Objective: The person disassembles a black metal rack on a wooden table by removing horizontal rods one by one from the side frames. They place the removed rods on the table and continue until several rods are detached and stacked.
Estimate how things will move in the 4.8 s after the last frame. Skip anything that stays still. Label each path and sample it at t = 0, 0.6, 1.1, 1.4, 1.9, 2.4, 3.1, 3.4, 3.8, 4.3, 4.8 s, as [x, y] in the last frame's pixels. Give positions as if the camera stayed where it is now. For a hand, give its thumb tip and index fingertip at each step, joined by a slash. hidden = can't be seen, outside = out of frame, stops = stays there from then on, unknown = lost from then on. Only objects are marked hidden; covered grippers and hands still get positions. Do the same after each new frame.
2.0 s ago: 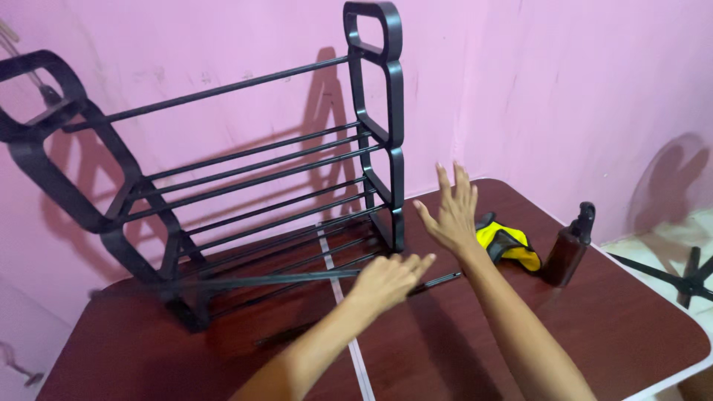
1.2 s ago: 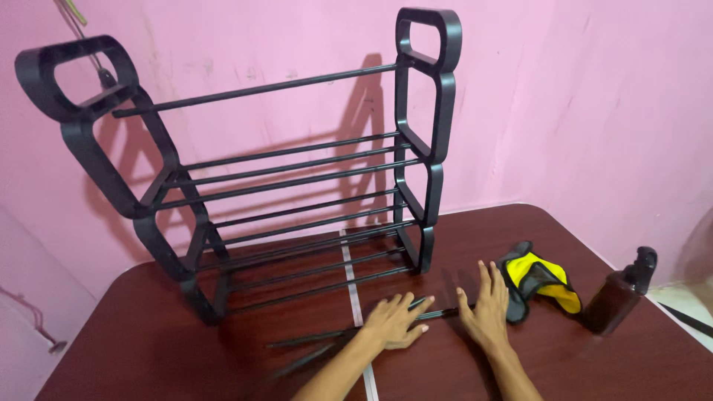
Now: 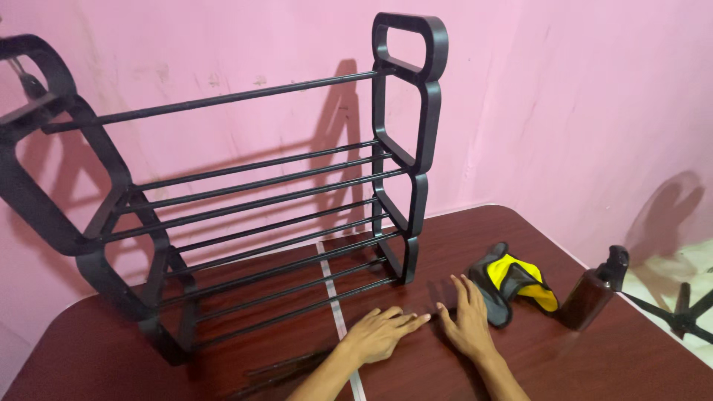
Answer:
black metal rod: [345, 351] [371, 333] stops
black metal rod: [362, 340] [408, 328] stops
black metal rod: [223, 99] [223, 99] [223, 99] [223, 99] [237, 105] [235, 109] [236, 110] [238, 108] [241, 117] [251, 117] [238, 110]
left hand: [391, 335]/[427, 313] [404, 289]/[403, 242] [394, 173]/[394, 120] [382, 114]/[379, 71] [391, 78]/[407, 52] [393, 82]/[398, 76] [395, 82]/[389, 85] [386, 85]/[392, 83] [395, 79]/[394, 78] [398, 76]/[389, 87] [395, 77]/[384, 81]
right hand: [442, 307]/[457, 278] [442, 298]/[459, 269] [439, 178]/[473, 143] [424, 93]/[466, 54] [423, 85]/[432, 74] [420, 93]/[428, 86] [421, 93]/[430, 85] [421, 95]/[431, 90] stops

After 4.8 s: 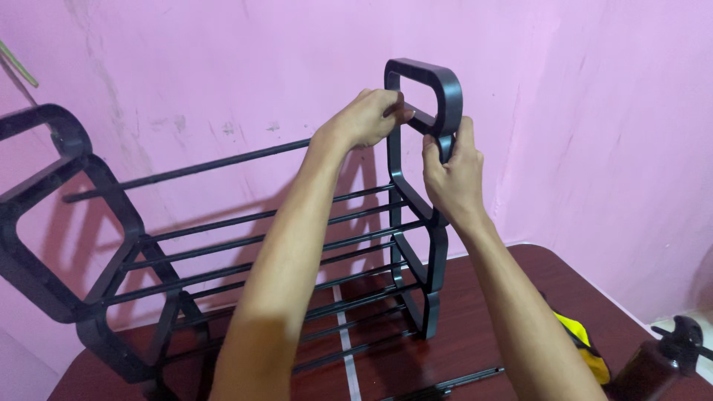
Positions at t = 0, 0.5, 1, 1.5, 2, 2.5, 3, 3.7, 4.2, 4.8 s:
left hand: [403, 116]/[391, 121] [393, 119]/[400, 114] [402, 117]/[400, 117] [399, 131]/[387, 120] [311, 185]/[313, 159] [311, 217]/[296, 201] [322, 199]/[313, 199] [393, 124]/[391, 102] [391, 119]/[391, 103] [389, 120]/[399, 119]
right hand: [429, 136]/[440, 134] [434, 135]/[443, 132] [433, 136]/[442, 128] [437, 135]/[447, 127] [372, 123]/[366, 111] [408, 102]/[406, 100] [409, 103]/[406, 103] [477, 90]/[454, 100] [401, 129]/[411, 92] [412, 121]/[400, 105]

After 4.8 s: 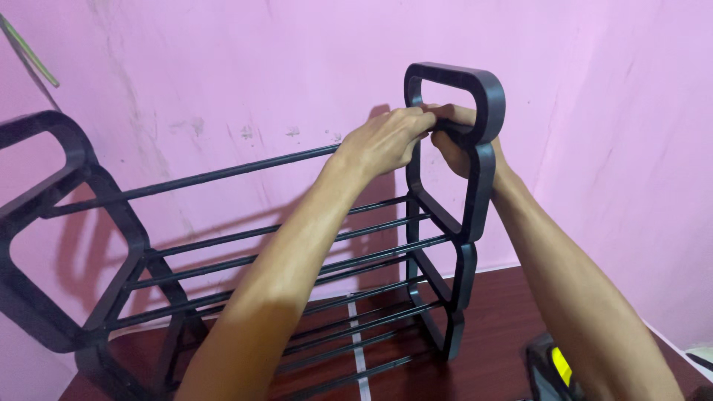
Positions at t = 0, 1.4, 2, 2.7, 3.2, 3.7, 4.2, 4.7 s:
black metal rod: [245, 168] [251, 163] [250, 165] [250, 176] [245, 161] [242, 165] [267, 168] [251, 166]
left hand: [413, 132]/[423, 131] [420, 132]/[400, 135] [428, 132]/[398, 138] [412, 135]/[415, 114] [401, 139]/[407, 139] [397, 131]/[397, 126] [342, 173]/[339, 127] [395, 248]/[366, 197]
right hand: [438, 134]/[425, 116] [429, 133]/[426, 117] [426, 134]/[426, 123] [421, 142]/[423, 116] [426, 131]/[421, 119] [417, 133]/[418, 117] [489, 140]/[477, 112] [440, 122]/[420, 119]

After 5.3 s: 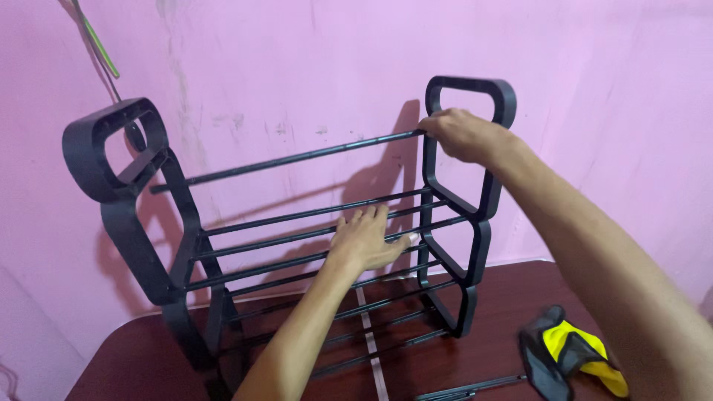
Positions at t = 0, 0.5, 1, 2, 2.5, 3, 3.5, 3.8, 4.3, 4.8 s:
black metal rod: [295, 158] [299, 153] [303, 152] [301, 165] [304, 192] [308, 179] [292, 179] [291, 190] [306, 186] [306, 175]
left hand: [413, 240]/[382, 204] [417, 239]/[392, 205] [449, 138]/[448, 114] [437, 131]/[442, 127] [443, 129]/[439, 128] [415, 144]/[418, 134] [431, 138]/[432, 136] [433, 138]/[435, 141] [432, 142]/[433, 141] [435, 135]/[435, 138]
right hand: [439, 132]/[421, 129] [422, 137]/[420, 128] [481, 135]/[507, 118] [460, 129]/[503, 121] [457, 129]/[510, 115] [468, 127]/[529, 101] [464, 126]/[464, 121] [470, 116]/[470, 123] stops

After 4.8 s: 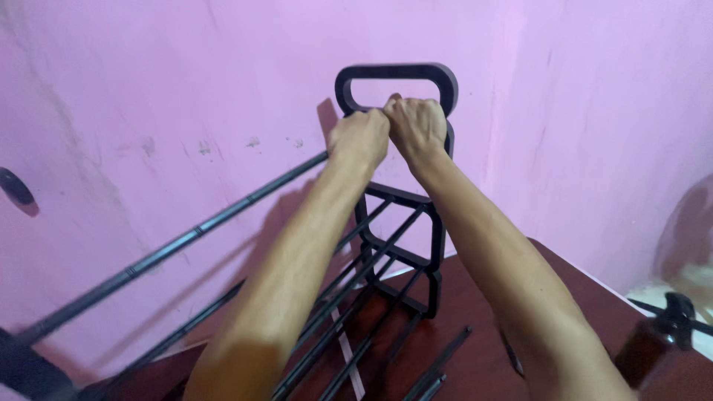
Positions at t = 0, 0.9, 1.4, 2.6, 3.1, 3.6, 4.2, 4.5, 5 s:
black shoe rack: [245, 290] [248, 291] [255, 299] [261, 287] [270, 295] [262, 295] [282, 290] [249, 346] [245, 303]
black metal rod: hidden hidden hidden [301, 341] [316, 331] [304, 331] [323, 300] [311, 310] [286, 294]
black metal rod: [206, 227] [217, 231] [225, 265] [166, 218] stops
left hand: [370, 135]/[372, 138] [370, 137]/[369, 137] [371, 141]/[370, 142] [415, 224]/[402, 201] [422, 239]/[416, 229] [411, 241]/[404, 220] outside outside outside
right hand: [401, 110]/[405, 115] [397, 118]/[400, 117] [397, 112]/[400, 118] [419, 187]/[428, 188] [427, 183]/[431, 195] [422, 189]/[430, 195] [417, 214]/[447, 185] [419, 224]/[423, 220] [382, 260]/[384, 247]

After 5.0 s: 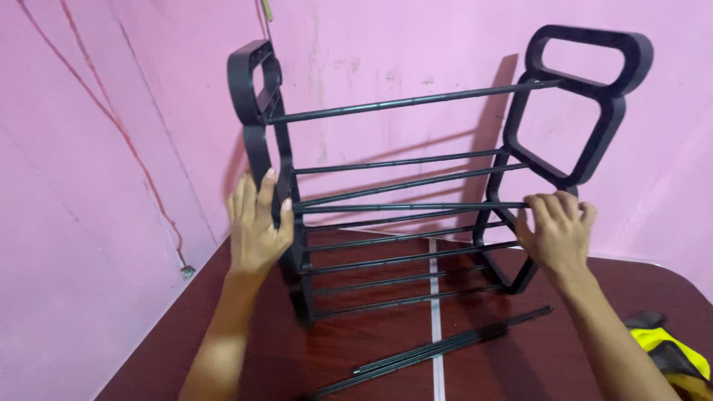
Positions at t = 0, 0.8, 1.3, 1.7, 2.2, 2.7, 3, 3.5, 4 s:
black metal rod: [410, 363] [410, 363] [410, 363] [410, 363] [410, 363] [410, 363] [410, 363] [410, 363] [400, 385]
black metal rod: [429, 207] [421, 193] [418, 199] [426, 218] [454, 272] [480, 323] [471, 342] [450, 371] [442, 370]
left hand: [286, 204]/[269, 172] [291, 237]/[270, 213] [284, 234]/[266, 209] [288, 235]/[263, 209] [323, 244]/[305, 215] [368, 263]/[364, 230] [399, 283]/[396, 245] [409, 323]/[406, 291] outside/[308, 379]
right hand: [523, 210]/[531, 200] [297, 205]/[305, 188] [281, 205]/[281, 189] [295, 205]/[298, 194] [340, 269]/[345, 260] [361, 328]/[363, 317] [367, 359]/[363, 346] outside [470, 376]/[472, 333]

